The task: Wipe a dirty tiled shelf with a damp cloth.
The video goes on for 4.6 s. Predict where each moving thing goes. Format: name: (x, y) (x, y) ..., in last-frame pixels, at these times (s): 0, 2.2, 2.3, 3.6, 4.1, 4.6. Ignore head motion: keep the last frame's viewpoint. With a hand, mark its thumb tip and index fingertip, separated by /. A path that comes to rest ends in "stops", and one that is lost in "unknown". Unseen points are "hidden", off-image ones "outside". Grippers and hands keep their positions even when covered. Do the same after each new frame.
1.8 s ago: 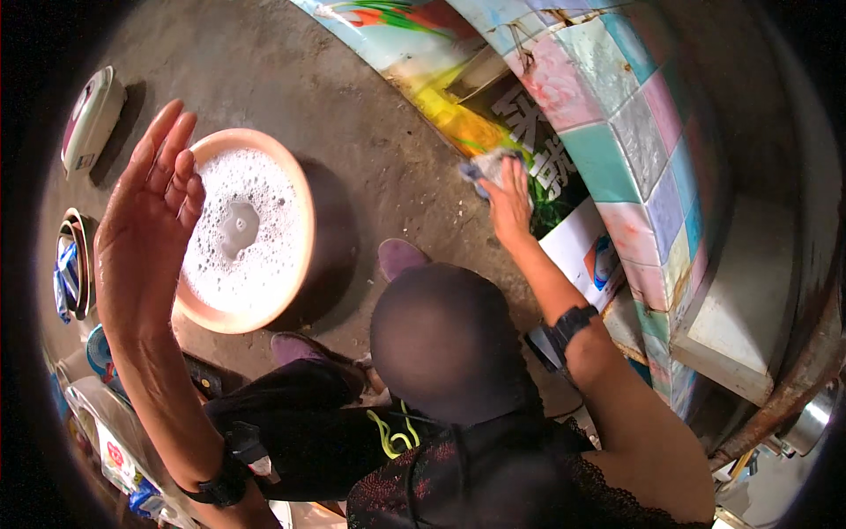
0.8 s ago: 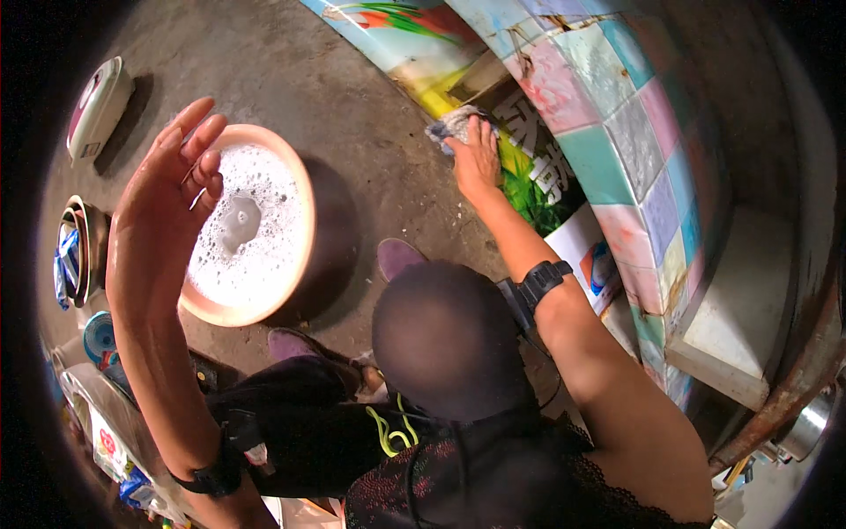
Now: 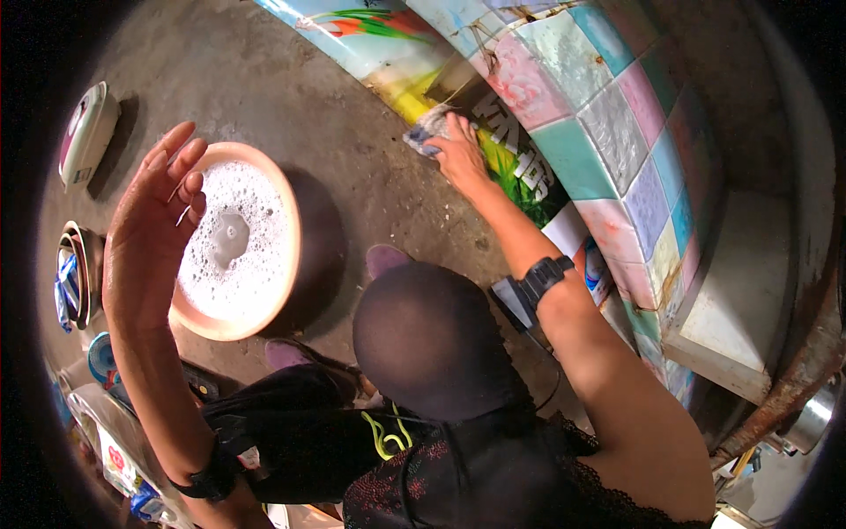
white and blue cloth: (432, 130) (434, 200) (423, 198) hidden hidden hidden
left hand: (149, 159)/(181, 133) (446, 366)/(460, 334) (509, 400)/(513, 370) (574, 330)/(566, 337) (485, 421)/(499, 394) (418, 508)/(447, 483)
right hand: (443, 159)/(431, 146) (487, 164)/(445, 157) (483, 158)/(437, 150) unknown

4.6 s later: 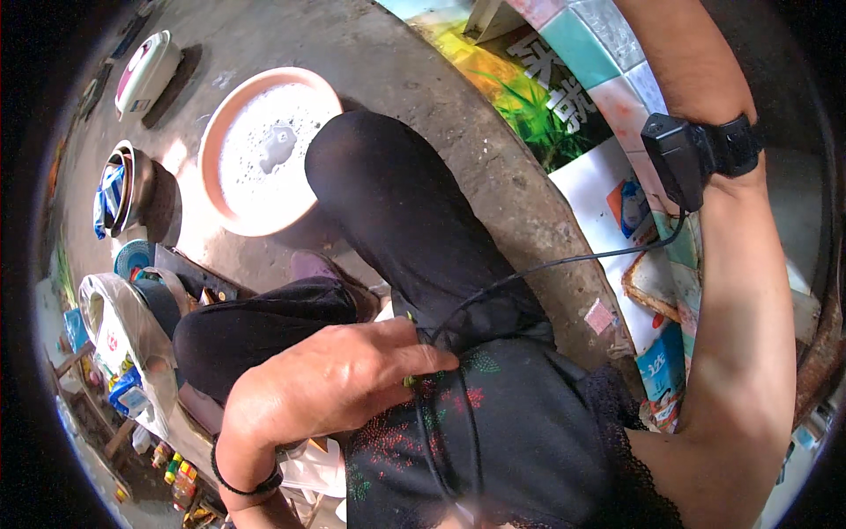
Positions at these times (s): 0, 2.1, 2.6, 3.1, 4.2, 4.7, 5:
left hand: (399, 390)/(443, 357) (608, 325)/(609, 299) (702, 351)/(719, 323) (699, 377)/(720, 353) (675, 349)/(694, 346) (674, 343)/(697, 337) (678, 342)/(700, 342)

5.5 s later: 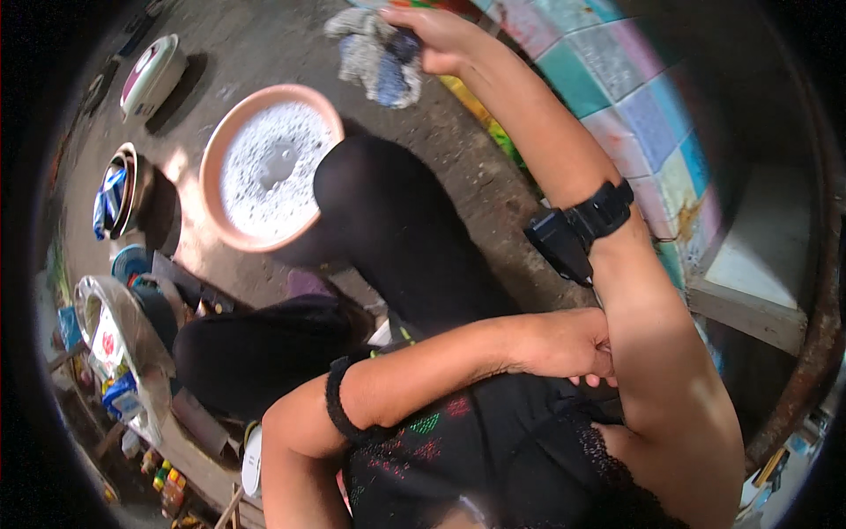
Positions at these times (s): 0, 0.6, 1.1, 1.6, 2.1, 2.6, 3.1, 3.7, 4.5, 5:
white and blue cloth: (375, 58) (559, 136) (559, 145) (560, 144) (560, 143) (561, 141) (538, 128) (506, 113) (557, 195) (484, 103)
left hand: (624, 373)/(625, 372) (505, 141)/(524, 144) (334, 27)/(349, 24) (336, 71)/(350, 72) (348, 85)/(362, 87) (355, 88)/(369, 90) (325, 85)/(337, 85) (256, 109)/(270, 106) (241, 138)/(258, 133) (272, 122)/(291, 114)
right hand: (392, 7)/(372, 21) (574, 100)/(567, 96) (564, 112)/(571, 106) (572, 83)/(576, 82) (587, 128)/(591, 129) (562, 147)/(570, 139) (597, 189)/(606, 182) (513, 139)/(503, 121) (554, 215)/(546, 201) (493, 127)/(484, 118)

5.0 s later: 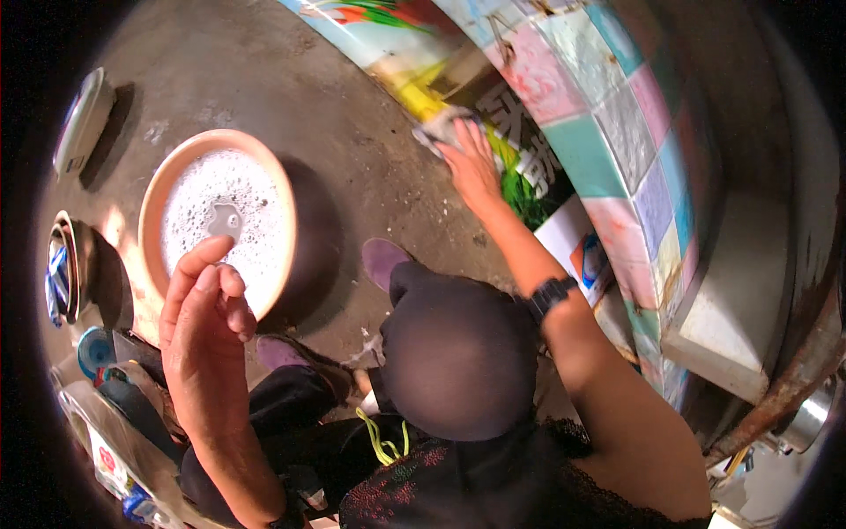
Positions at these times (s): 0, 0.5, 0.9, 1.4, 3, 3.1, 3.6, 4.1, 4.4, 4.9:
white and blue cloth: (446, 132) (472, 152) (479, 173) (442, 118) (449, 129) (458, 153) (447, 134) (410, 158) (434, 183) (471, 141)
left hand: (206, 271)/(225, 239) (214, 279)/(233, 254) (199, 283)/(219, 256) (216, 266)/(237, 240) (235, 243)/(252, 220) (230, 245)/(248, 222) (243, 247)/(260, 227) unknown
right hand: (456, 161)/(445, 149) (477, 178)/(464, 166) (487, 196)/(479, 185) (441, 142)/(432, 128) (456, 158)/(444, 146) (471, 180)/(461, 170) (460, 164)/(444, 152) (464, 110)/(408, 109) (472, 148)/(446, 138) (469, 165)/(470, 147)

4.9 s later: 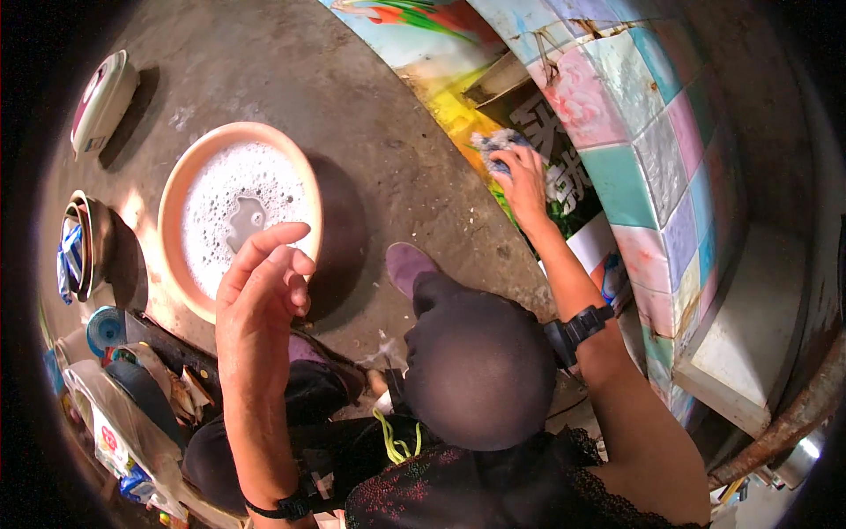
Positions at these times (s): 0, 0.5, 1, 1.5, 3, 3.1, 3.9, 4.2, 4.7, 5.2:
white and blue cloth: (500, 152) (522, 195) (485, 137) (513, 172) (556, 250) (555, 251) (545, 236) (511, 192) (450, 105) (435, 90)
right hand: (496, 176)/(498, 158) (513, 207)/(532, 168) (480, 154)/(490, 117) (500, 183)/(512, 146) (540, 260)/(558, 229) (537, 255)/(555, 223) (529, 246)/(548, 213) (516, 206)/(508, 175) (449, 120)/(429, 103) (433, 96)/(409, 71)

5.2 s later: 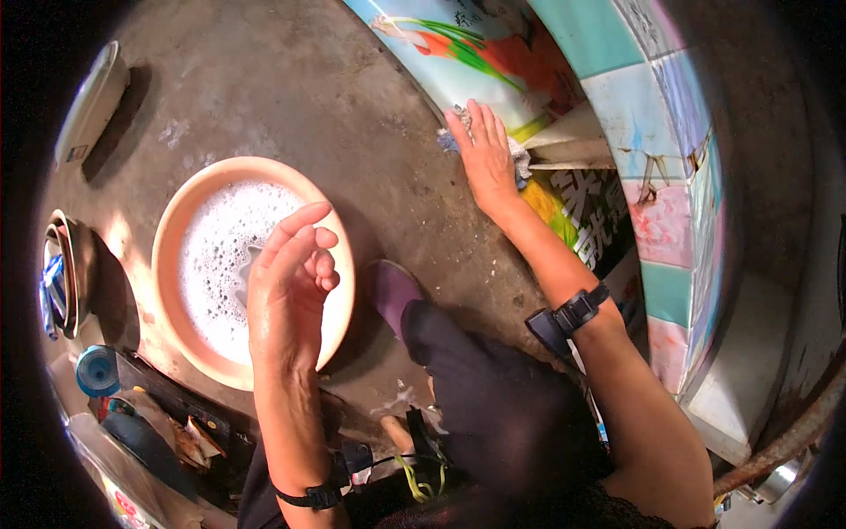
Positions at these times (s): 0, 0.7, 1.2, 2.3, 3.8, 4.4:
white and blue cloth: (476, 140) (452, 106) (458, 105) (476, 140) (468, 87) (475, 130)
left hand: (310, 226)/(322, 209) (323, 223)/(335, 206) (314, 216)/(328, 202) (310, 232)/(322, 214) (375, 222)/(398, 220) (338, 244)/(354, 227)
right hand: (472, 145)/(451, 114) (439, 108)/(410, 75) (443, 101)/(406, 75) (483, 152)/(440, 124) (454, 110)/(463, 81) (482, 158)/(460, 148)

